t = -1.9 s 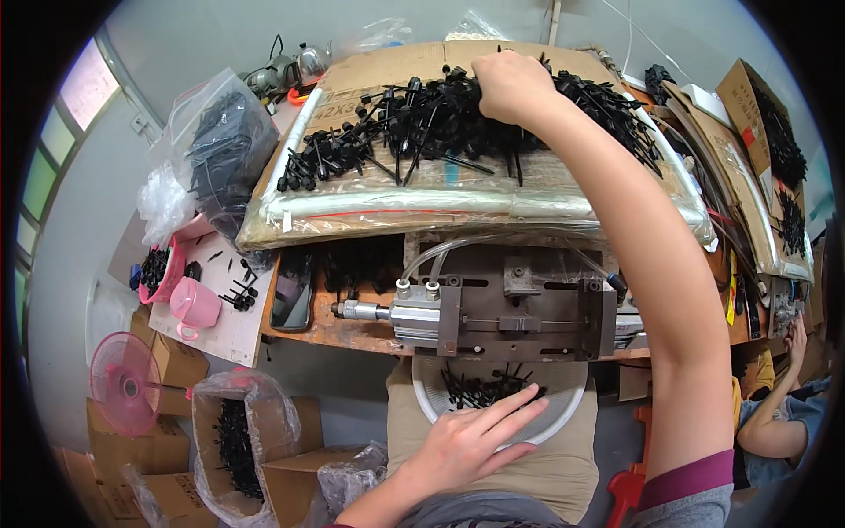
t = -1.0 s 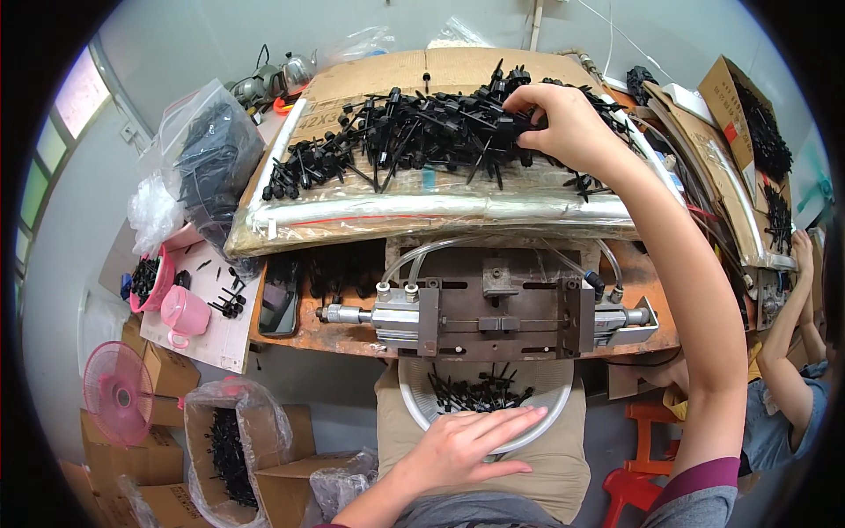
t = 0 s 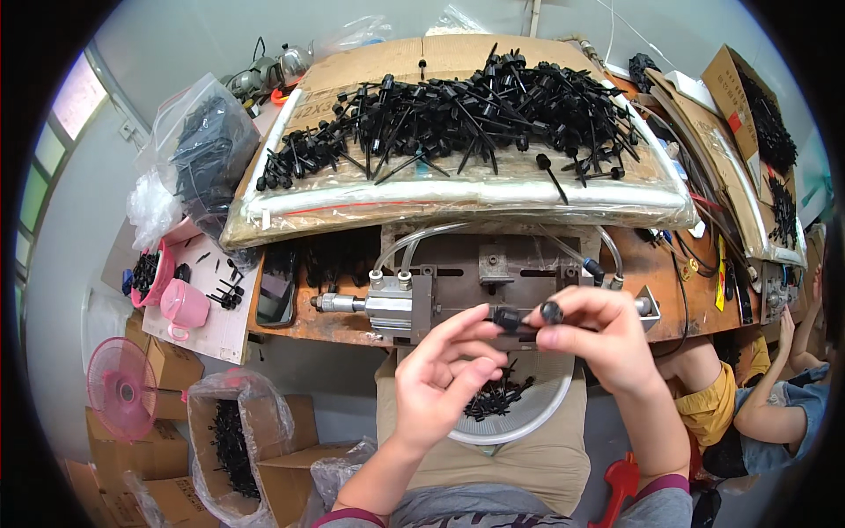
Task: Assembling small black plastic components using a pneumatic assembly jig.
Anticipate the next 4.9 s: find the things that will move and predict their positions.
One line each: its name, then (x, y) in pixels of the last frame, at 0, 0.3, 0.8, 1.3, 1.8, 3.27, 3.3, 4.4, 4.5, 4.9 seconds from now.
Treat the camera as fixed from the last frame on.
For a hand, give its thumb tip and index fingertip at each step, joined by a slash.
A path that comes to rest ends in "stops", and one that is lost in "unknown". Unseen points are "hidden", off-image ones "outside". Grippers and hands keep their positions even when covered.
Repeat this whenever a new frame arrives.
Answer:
black plastic stem with cap: (515, 321) (522, 385) (497, 407) (496, 306) (495, 307) (495, 310) (495, 310) (502, 311) hidden hidden
black plastic stem with cap: (551, 313) (544, 373) (579, 348) (589, 342) (586, 341) (579, 386) (579, 391) (533, 377) (526, 371) (514, 383)
left hand: (490, 359)/(483, 313) (497, 390)/(509, 368) (483, 444)/(493, 400) (492, 367)/(496, 351) (493, 367)/(495, 350) (485, 374)/(493, 357) (485, 373)/(493, 356) (495, 374)/(506, 346) (508, 403)/(517, 363) (511, 407)/(518, 378)
right hand: (544, 334)/(539, 312) (539, 393)/(532, 375) (574, 372)/(566, 351) (577, 361)/(566, 340) (571, 360)/(562, 336) (547, 390)/(548, 366) (547, 391)/(549, 366) (521, 407)/(530, 388) (526, 405)/(537, 387) (639, 373)/(666, 354)

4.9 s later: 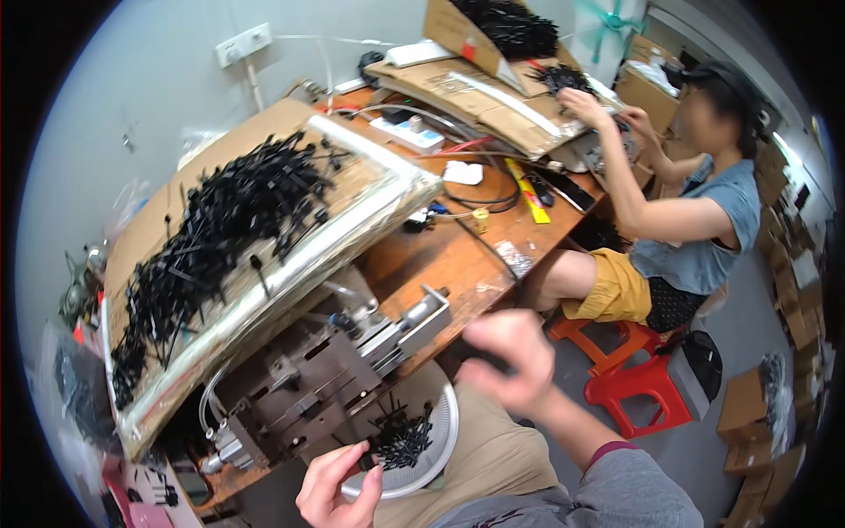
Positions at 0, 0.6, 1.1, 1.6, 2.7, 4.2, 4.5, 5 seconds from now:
black plastic stem with cap: (354, 450) (368, 450) (377, 453) (388, 454) (383, 437) (389, 438) (391, 440) (394, 444)
left hand: (370, 468)/(350, 445) (387, 473)/(376, 455) (393, 474)/(382, 457) (399, 472)/(394, 457) (411, 474)/(392, 459) (415, 482)/(398, 467) stops
right hand: (470, 362)/(477, 332) (567, 284)/(581, 268) (558, 317)/(574, 289) (603, 268)/(619, 248) (412, 414)/(394, 403) (382, 407)/(360, 416) (379, 410)/(374, 421) (383, 412)/(377, 421)

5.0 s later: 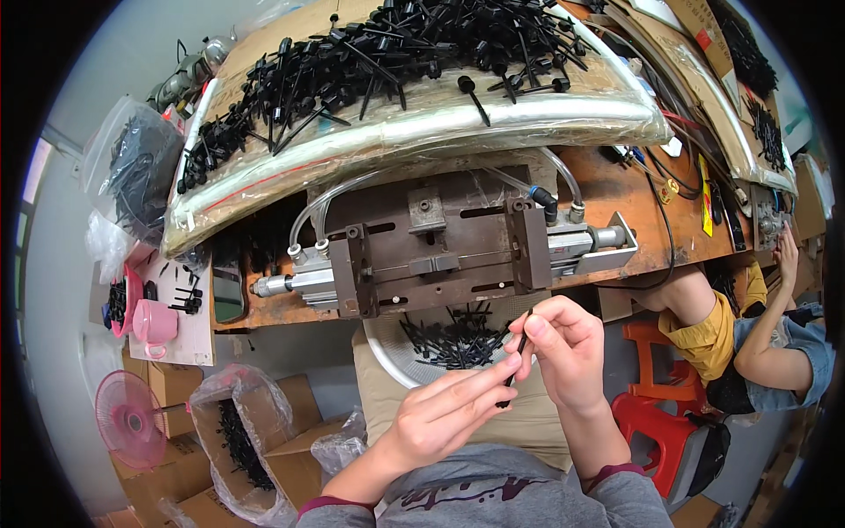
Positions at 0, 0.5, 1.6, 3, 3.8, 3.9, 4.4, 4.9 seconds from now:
black plastic stem with cap: (516, 359) (501, 337) (437, 253) (440, 262) (439, 250) (438, 248) (441, 263) (444, 281)
black plastic stem with cap: hidden hidden hidden hidden outside outside (483, 310) (490, 292)
black plastic stem with cap: hidden hidden hidden hidden outside (581, 14) (521, 344) (529, 354)
left hand: (503, 410)/(506, 387) (484, 392)/(486, 366) (446, 325)/(443, 303) (459, 328)/(453, 313) (453, 321)/(447, 305) (453, 322)/(446, 304) (480, 342)/(455, 292) (455, 342)/(443, 312)
right hand: (531, 321)/(516, 326) (507, 336)/(493, 330) (491, 137)/(495, 108) (399, 50)/(373, 27) outside (500, 10)/(482, 3) (486, 312)/(472, 284) (498, 319)/(502, 306)

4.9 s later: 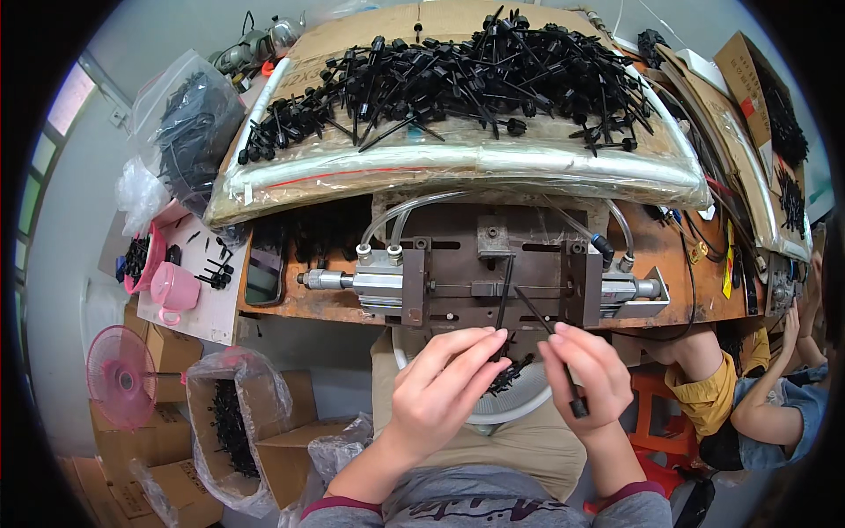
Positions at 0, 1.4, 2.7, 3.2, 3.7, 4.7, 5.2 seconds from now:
black plastic stem with cap: (544, 323) (500, 325) hidden hidden hidden hidden hidden
black plastic stem with cap: (570, 383) (560, 403) (508, 319) (496, 286) (495, 283) (490, 386) (482, 388)
left hand: (502, 365)/(500, 336) (496, 370)/(499, 346) (489, 417)/(491, 393) (496, 421)/(493, 397) (498, 422)/(498, 401) (488, 399)/(489, 380) (478, 402)/(483, 382)
right hand: (544, 348)/(555, 337) (543, 376)/(540, 360) (509, 370)/(509, 350) (504, 352)/(498, 328) (496, 347)/(496, 329) (484, 446)/(494, 420) (478, 443)/(488, 424)

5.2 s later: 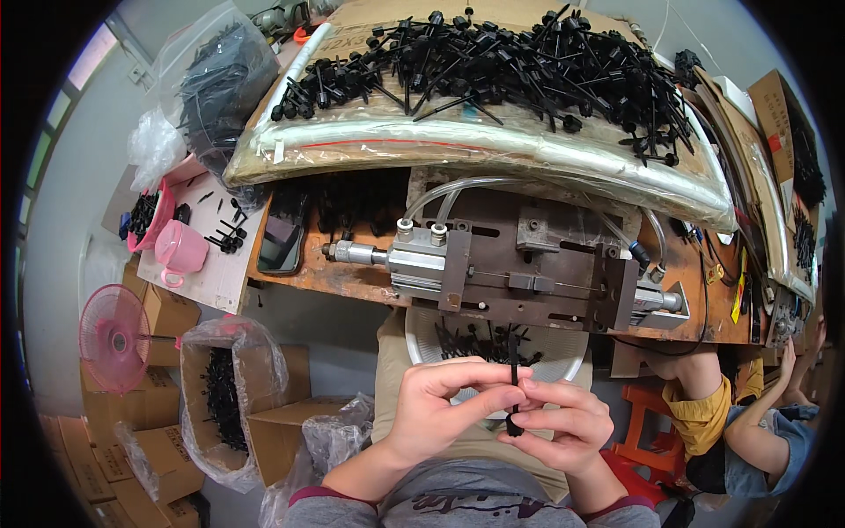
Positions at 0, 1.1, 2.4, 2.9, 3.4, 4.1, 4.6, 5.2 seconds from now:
black plastic stem with cap: (514, 383) (147, 8) hidden hidden hidden hidden hidden hidden
black plastic stem with cap: hidden hidden (572, 265) (545, 310) (575, 338) (418, 272) hidden hidden
right hand: (500, 439)/(515, 420) (546, 122)/(537, 65) (616, 210)/(609, 192) (566, 333)/(580, 304) (586, 357)/(624, 316) (534, 415)/(534, 406) (514, 424)/(515, 416) (677, 376)/(704, 374)

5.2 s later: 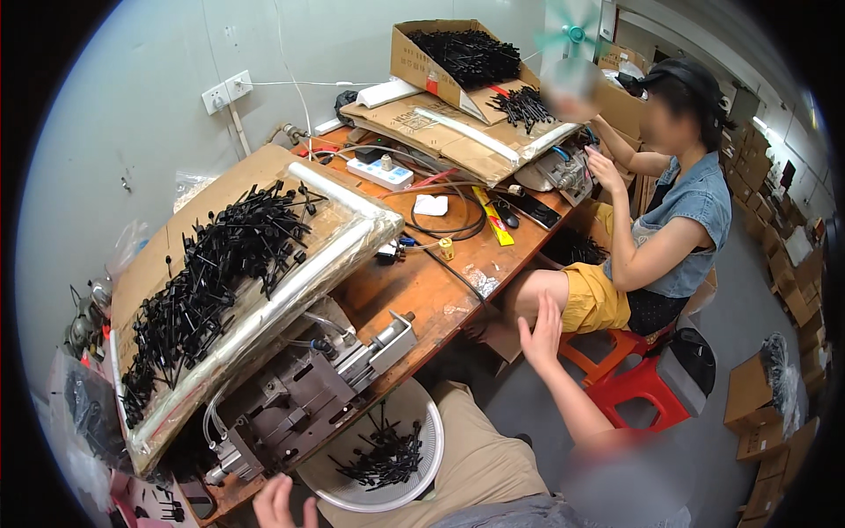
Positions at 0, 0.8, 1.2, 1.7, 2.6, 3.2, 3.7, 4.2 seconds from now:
left hand: (309, 498)/(286, 478) (369, 523)/(354, 504) outside/(351, 508) (94, 452)/(73, 441) unknown
right hand: (521, 322)/(538, 295) (523, 336)/(535, 306) (504, 367)/(514, 338) (487, 391)/(486, 364) (476, 411)/(475, 396) (473, 412)/(472, 397) (478, 409)/(473, 395) (484, 404)/(480, 397)

